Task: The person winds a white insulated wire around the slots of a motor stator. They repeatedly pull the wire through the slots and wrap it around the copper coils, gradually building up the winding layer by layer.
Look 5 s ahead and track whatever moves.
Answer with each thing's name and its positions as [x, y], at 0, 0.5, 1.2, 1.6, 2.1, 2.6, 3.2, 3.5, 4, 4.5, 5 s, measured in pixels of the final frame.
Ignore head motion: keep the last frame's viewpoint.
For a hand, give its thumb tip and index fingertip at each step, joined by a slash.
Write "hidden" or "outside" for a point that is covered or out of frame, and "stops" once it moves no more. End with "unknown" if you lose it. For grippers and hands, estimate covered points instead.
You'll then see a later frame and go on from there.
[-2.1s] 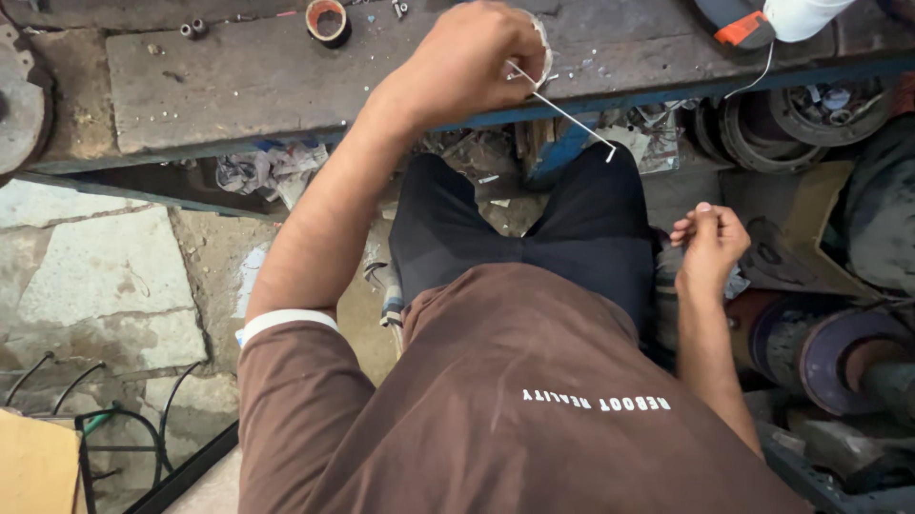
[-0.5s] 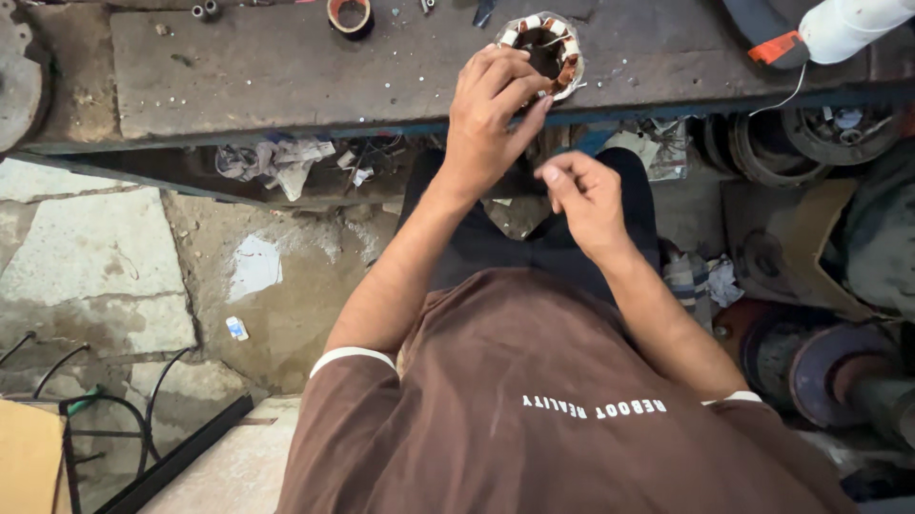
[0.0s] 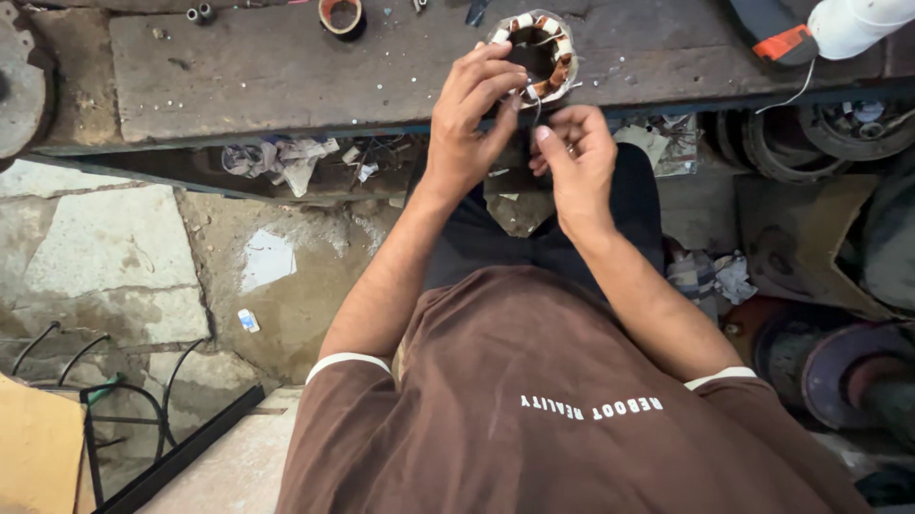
white winding cord: [538, 114] [527, 109] [516, 131] [530, 119] [530, 144] [532, 156] [536, 157] [536, 156] [548, 159] [541, 156] [534, 186]
left hand: [515, 100]/[521, 81] [515, 105]/[514, 86] [521, 110]/[527, 86] [521, 122]/[528, 93] [516, 123]/[519, 93] [519, 117]/[521, 89] [522, 120]/[521, 97] [524, 102]/[523, 90] [529, 120]/[529, 90] [524, 129]/[512, 106] [487, 205]/[495, 202]
right hand: [536, 132]/[545, 116] [522, 146]/[527, 138] [529, 132]/[542, 127] [515, 138]/[531, 126] [522, 178]/[525, 180] [560, 178]/[560, 206] [564, 167]/[570, 197] [564, 167]/[570, 197] [583, 163]/[591, 195] [567, 171]/[567, 198] [592, 162]/[575, 171]

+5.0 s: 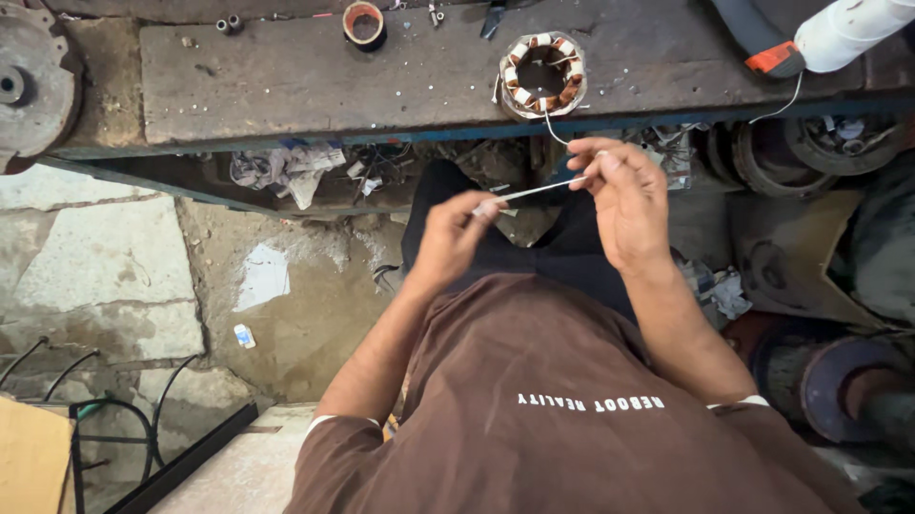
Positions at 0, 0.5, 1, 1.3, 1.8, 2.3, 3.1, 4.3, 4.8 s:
white winding cord: [543, 187] [556, 203] [590, 135] [586, 122] [590, 119] [601, 87] [602, 44] [539, 49] [551, 62]
left hand: [497, 206]/[505, 203] [574, 211]/[596, 186] [542, 153]/[547, 124] [534, 134]/[544, 121] [544, 107]/[546, 88] [428, 59]/[417, 45] [431, 58]/[421, 49] [520, 97]/[521, 98] [513, 131]/[520, 133]
right hand: [600, 163]/[584, 172] [566, 185]/[561, 163] [606, 135]/[612, 127] [595, 128]/[609, 93] [567, 91]/[569, 81] [594, 35]/[590, 34] [583, 24]/[578, 18] [557, 6]/[551, 5] [550, 28]/[547, 25]

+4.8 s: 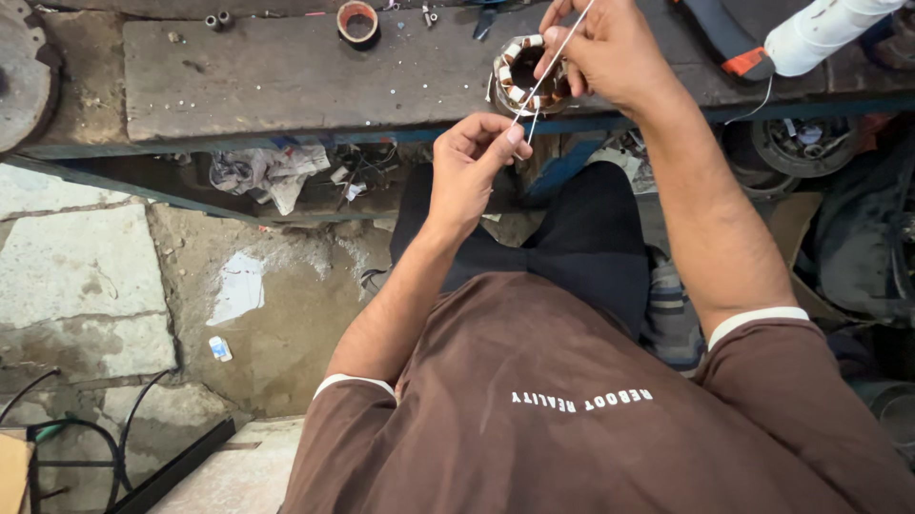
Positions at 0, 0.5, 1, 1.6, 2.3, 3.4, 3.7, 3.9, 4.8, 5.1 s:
white winding cord: [550, 64] [507, 71] [512, 49] [561, 68] [577, 143] [528, 136] [548, 150] [553, 153] [556, 144] [554, 145]
left hand: [515, 131]/[520, 133] [527, 93]/[531, 95] [521, 63]/[525, 64] [585, 13]/[599, 2] [541, 84]/[556, 52] [535, 109]/[533, 95] [527, 110]/[533, 86] [528, 116]/[537, 97] [540, 117]/[539, 95] [539, 106]/[539, 91]
right hand: [549, 33]/[546, 30] [549, 75]/[553, 42] [549, 126]/[558, 107] [632, 214]/[648, 194] [659, 261]/[663, 252] [531, 164]/[529, 142] [550, 184]/[540, 192] [563, 197]/[557, 198] [590, 151]/[593, 178] [586, 150]/[585, 177]

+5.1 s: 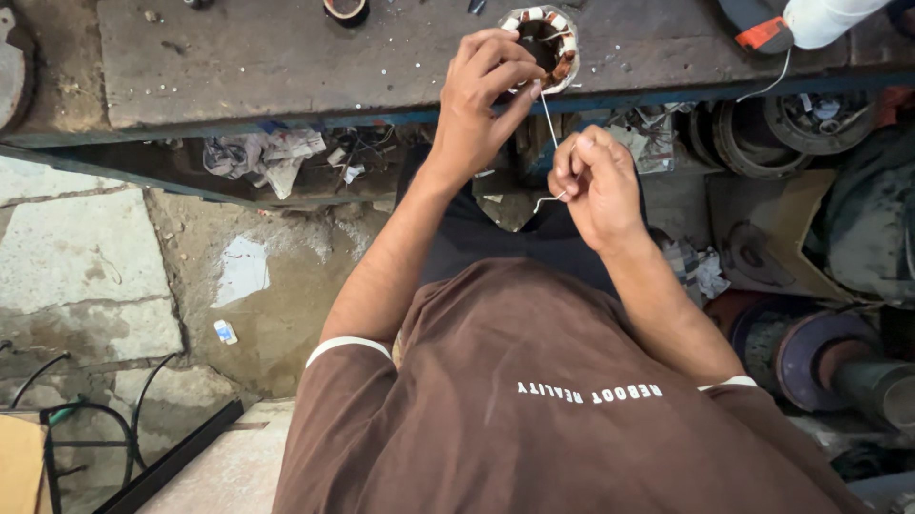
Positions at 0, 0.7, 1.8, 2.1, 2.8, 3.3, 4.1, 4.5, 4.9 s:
white winding cord: [552, 131] [567, 160] [540, 113] [569, 102] [491, 75] [474, 95] [493, 73] [490, 110] [468, 49]
left hand: [535, 90]/[535, 73] [506, 193]/[508, 194] [571, 191]/[595, 171] [567, 93]/[577, 46] [508, 91]/[504, 78] [513, 109]/[507, 83] [554, 111]/[558, 93] [537, 143]/[536, 135] [505, 77]/[516, 58]
right hand: [585, 136]/[585, 165] [640, 108]/[625, 134] [581, 161]/[574, 149] [594, 107]/[595, 104] [566, 5]/[566, 11] [536, 40]/[534, 31] [535, 58]/[541, 44] [545, 121]/[547, 95] [565, 153]/[555, 145]

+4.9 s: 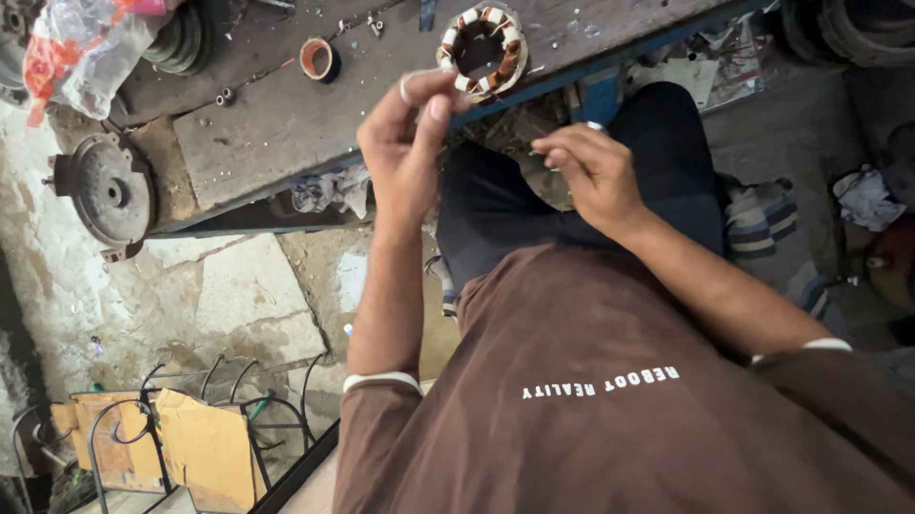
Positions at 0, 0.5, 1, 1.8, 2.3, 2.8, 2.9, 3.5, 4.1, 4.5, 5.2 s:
white winding cord: [407, 91] [475, 111] [533, 100] [543, 126] [541, 147] [555, 144] [562, 146] [521, 98] [533, 119] [564, 146] [556, 147]
left hand: [451, 105]/[458, 84] [484, 148]/[497, 127] [518, 64]/[537, 28] [493, 48]/[483, 32] [485, 72]/[475, 55] [502, 93]/[494, 77] stops
right hand: [549, 151]/[540, 143] [647, 128]/[618, 135] [689, 134]/[657, 140] [700, 211]/[673, 224] [729, 214]/[705, 232] [737, 211]/[713, 228] [727, 217]/[708, 222] [527, 145]/[524, 115] [527, 166]/[523, 166] [593, 201]/[602, 203] [608, 183]/[616, 204]

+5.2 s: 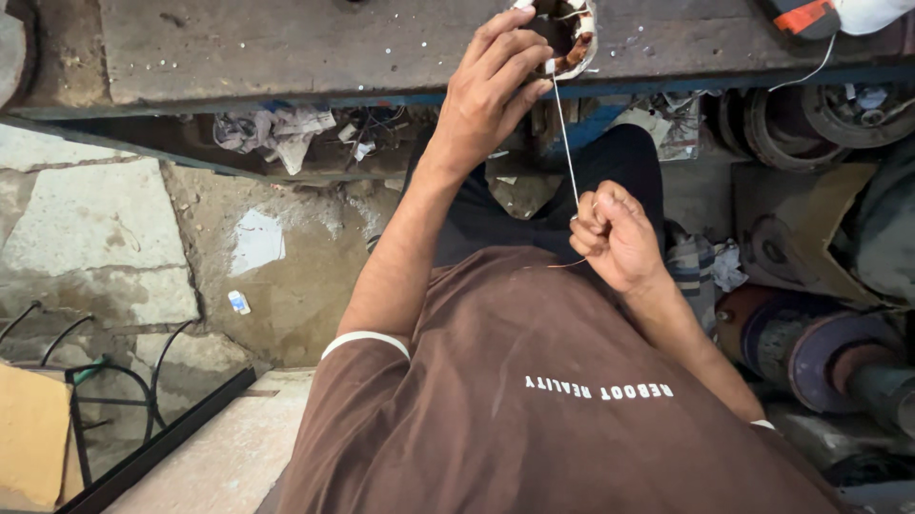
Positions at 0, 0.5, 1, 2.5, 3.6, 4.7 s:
white winding cord: [568, 150] [575, 138] [571, 139] [617, 120] outside [712, 39]
left hand: [549, 83]/[547, 51] [552, 72]/[552, 55] [560, 163]/[545, 139] [583, 91]/[591, 73] [544, 22]/[568, 25] [563, 37]/[566, 21]
right hand: [609, 195]/[609, 217] [615, 192]/[611, 214] [622, 203]/[616, 221] [586, 86]/[587, 62] [635, 8]/outside [582, 31]/[586, 13]

